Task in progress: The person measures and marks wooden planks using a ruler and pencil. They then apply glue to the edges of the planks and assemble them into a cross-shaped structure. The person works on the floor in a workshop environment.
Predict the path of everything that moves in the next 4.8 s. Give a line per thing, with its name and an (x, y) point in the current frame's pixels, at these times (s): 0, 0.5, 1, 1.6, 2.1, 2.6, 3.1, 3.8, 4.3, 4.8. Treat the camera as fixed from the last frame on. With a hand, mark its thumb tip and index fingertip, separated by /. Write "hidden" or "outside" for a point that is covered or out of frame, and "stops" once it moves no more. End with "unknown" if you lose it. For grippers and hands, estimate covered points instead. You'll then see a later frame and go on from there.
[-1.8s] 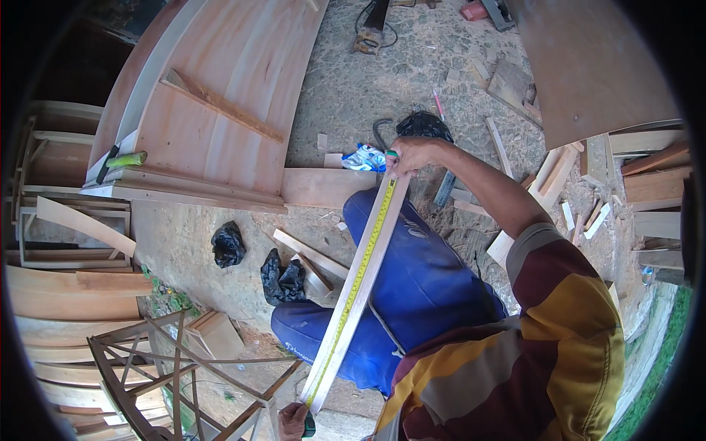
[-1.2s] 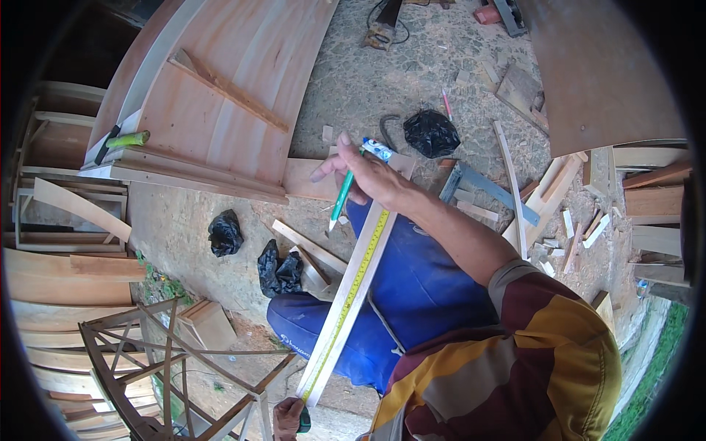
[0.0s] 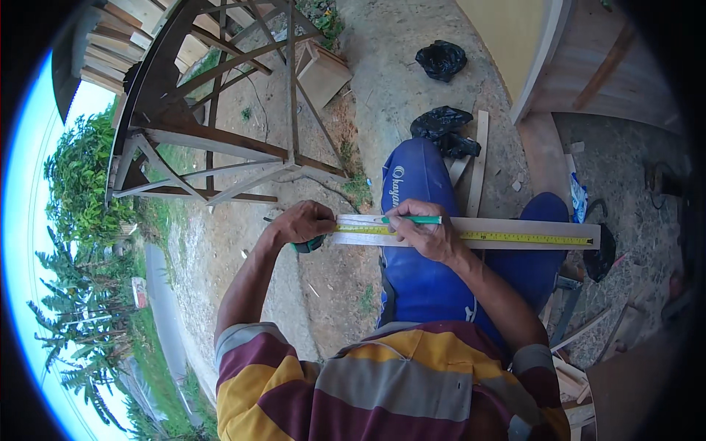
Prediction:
wide pale wooden plank: (468, 233) (470, 232) (469, 232) (471, 231) (492, 228) (499, 231) (483, 201) (509, 8) (610, 70) hidden
green tape measure with yellow blade: (309, 241) (310, 242) (310, 241) (309, 241) (430, 255) (566, 309) (528, 327) stops
green pencil: (414, 219) (407, 220) (404, 220) (410, 211) (479, 262) (571, 324) (559, 334) (595, 344) (638, 353) hidden
steel try square: (566, 309) (566, 309) (566, 309) (566, 309) (566, 309) (566, 309) (564, 304) (614, 307) (671, 305) hidden
left hand: (331, 228)/(327, 231) (332, 227)/(330, 228) (333, 227)/(330, 229) (332, 226)/(329, 228) (453, 216)/(448, 220) (483, 241)/(490, 249) (431, 183)/(451, 173) (533, 46)/(523, 21) (623, 92)/(617, 71) unknown
right hand: (396, 219)/(395, 220) (390, 221)/(391, 223) (387, 222)/(392, 224) (392, 212)/(392, 217) (461, 252)/(465, 234) (569, 311)/(567, 311) (557, 328)/(561, 330) (571, 269)/(581, 274) (643, 339)/(658, 334) unknown

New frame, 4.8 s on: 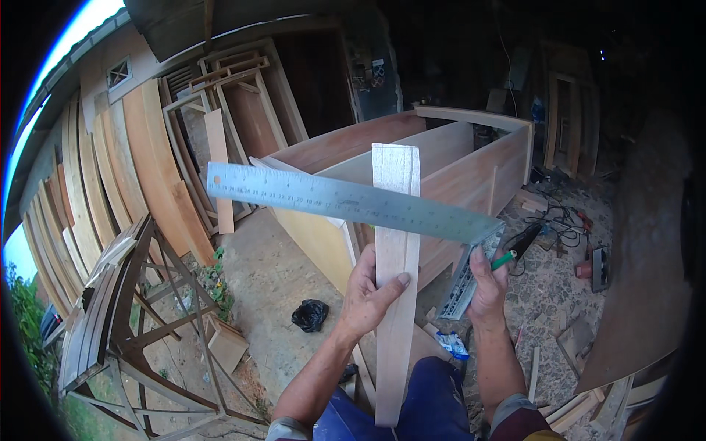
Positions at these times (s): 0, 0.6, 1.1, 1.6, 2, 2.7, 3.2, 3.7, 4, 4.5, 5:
wide pale wooden plank: (396, 276) (389, 290) (386, 292) (384, 296) (387, 297) (374, 293) (310, 331) (339, 357) (358, 389) (377, 399) (370, 382)
green pencil: (501, 261) (451, 253) (445, 252) (464, 205) (419, 205) (429, 255) (513, 350) outside (522, 433) (525, 386) hidden
steel try square: (386, 208) (349, 228) (343, 231) (336, 238) (338, 239) (337, 236) (521, 281) (521, 405) (511, 400) stops
long narrow wooden strip: (534, 377) (534, 377) (534, 377) (534, 377) (534, 377) (534, 377) (534, 377) (534, 377) (533, 401) (520, 361) (500, 274)
left hand: (406, 273)/(398, 244) (386, 230)/(399, 234) (379, 231)/(391, 234) (374, 240)/(383, 242) (382, 239)/(391, 241) (362, 236)/(372, 240) (271, 237)/(262, 235) (247, 293)/(247, 285) (284, 329)/(290, 326) (299, 359)/(321, 352) (303, 365)/(333, 349)
right hand: (480, 253)/(473, 233) (417, 243)/(409, 239) (410, 243)/(401, 239) (451, 198)/(432, 194) (395, 229)/(384, 214) (415, 252)/(412, 238) (507, 343)/(501, 346) (502, 440)/outside (515, 430)/(518, 435) (521, 393)/(528, 380) (501, 315)/(508, 290)

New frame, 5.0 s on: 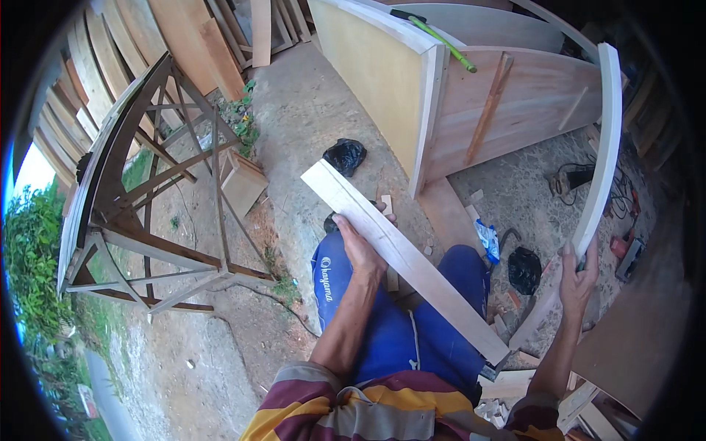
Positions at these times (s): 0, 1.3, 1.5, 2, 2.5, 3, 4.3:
wide pale wooden plank: (405, 259) (413, 274) (400, 283) (389, 288) (395, 290) (373, 258) (399, 298)
green pencil: hidden (446, 278) (441, 285) (426, 284) (426, 308) (466, 323) (495, 348)
long narrow wooden strip: (596, 204) (444, 259) (458, 272) (426, 278) (419, 288) (371, 244) (438, 300)
left hand: (331, 219)/(371, 205) (367, 219)/(369, 213) (345, 217)/(358, 212) (321, 217)/(333, 216) (310, 226)/(339, 223) (344, 225)/(339, 215) (298, 226)/(306, 221)
right hand: (572, 247)/(588, 224) (433, 265)/(441, 253) (428, 282)/(434, 257) (439, 291)/(444, 277) (436, 313)/(440, 305) (462, 321)/(465, 305) (481, 349)/(492, 330)

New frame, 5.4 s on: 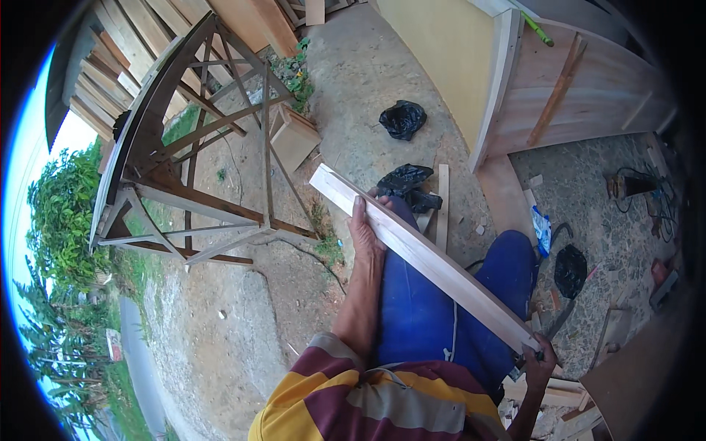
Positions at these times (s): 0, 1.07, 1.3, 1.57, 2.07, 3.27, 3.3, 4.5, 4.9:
wide pale wooden plank: (428, 262) (429, 260) (432, 252) (429, 252) (395, 235) (382, 204) (377, 198) (251, 100) (345, 133)
green pencil: (539, 355) (536, 334) (531, 339) (545, 329) (561, 327) (560, 329) (561, 330) (573, 320) (576, 320)
long narrow wooden strip: (434, 254) (435, 253) (438, 246) (473, 221) (506, 199) (485, 162) (481, 155) (550, 85) (564, 57)
left hand: (356, 198)/(372, 191) (360, 190)/(372, 191) (374, 195)/(386, 189) (375, 198)/(395, 195) (328, 171)/(354, 167) (353, 113)/(374, 116) (357, 106)/(377, 110) (242, 92)/(244, 87) (280, 151)/(291, 139)
right hand: (525, 349)/(536, 335) (524, 339)/(535, 324) (517, 332)/(529, 325) (527, 325)/(535, 322) (542, 320)/(547, 319) (539, 322)/(543, 318) (540, 323)/(544, 319) (556, 323)/(552, 301) (561, 316)/(555, 305)

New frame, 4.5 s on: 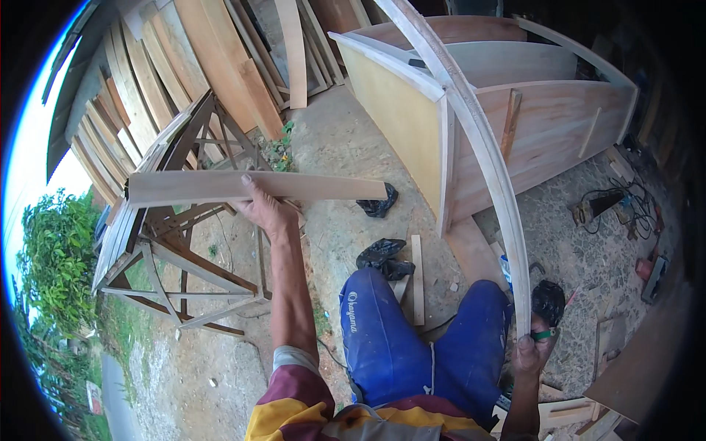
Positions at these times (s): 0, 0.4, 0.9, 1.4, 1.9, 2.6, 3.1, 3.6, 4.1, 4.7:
wide pale wooden plank: (254, 185) (328, 214) (360, 220) (386, 213) (389, 219) (418, 239) (390, 238) (383, 235) (388, 230) (323, 248)
green pencil: (542, 334) (545, 333) (529, 307) (534, 231) (557, 215) (494, 228) (469, 261) (488, 277) (488, 299) (530, 307)
long narrow wooden strip: (485, 149) (513, 115) (530, 86) hidden (494, 68) (500, 212) (396, 268) (359, 316) (354, 308) (533, 287)
left hand: (248, 178)/(248, 173) (275, 229)/(283, 220) (307, 261)/(319, 249) (320, 252)/(334, 241) (319, 250)/(332, 239) (322, 243)/(339, 234) (428, 245)/(422, 231) (433, 242)/(424, 233) (417, 229)/(412, 225) (231, 175)/(266, 154)
right hand: (524, 340)/(519, 325) (529, 334)/(523, 327) (514, 306)/(507, 300) (505, 218)/(509, 227) (530, 213)/(542, 214) (460, 215)/(470, 215) (452, 239)/(445, 247) (474, 262)/(455, 260) (472, 295)/(477, 279) (526, 310)/(535, 301)

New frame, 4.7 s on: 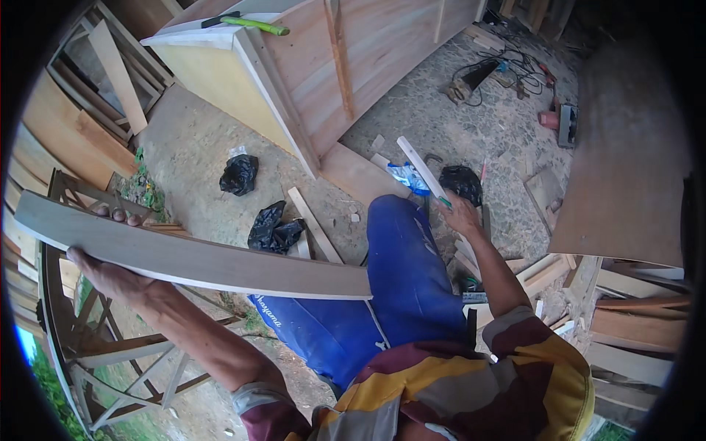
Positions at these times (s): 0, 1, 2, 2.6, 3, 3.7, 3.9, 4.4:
wide pale wooden plank: (193, 262) (365, 254) (366, 250) (372, 246) (366, 249) (348, 251) stops
green pencil: (445, 202) hidden (435, 221) (441, 220) (434, 218) (478, 191) (449, 189) (439, 192)
steel try square: (474, 295) (493, 257) (350, 146) (340, 144) (339, 147) (314, 156) (315, 158) (326, 155)
long narrow wooden strip: (432, 185) (524, 256) stops
left hand: (78, 251)/(97, 206) (384, 259)/(367, 225) (403, 208)/(388, 178) (408, 200)/(384, 165) (400, 199)/(385, 176) (374, 194)/(359, 168) (375, 197)/(362, 170) (375, 200)/(363, 176)
right hand: (442, 206)/(447, 194) (483, 294)/(495, 305) (402, 221)/(400, 212) (406, 219)/(403, 206) (409, 217)/(398, 208) (498, 174)/(448, 175) (425, 199)/(425, 181) (419, 199)/(417, 193)

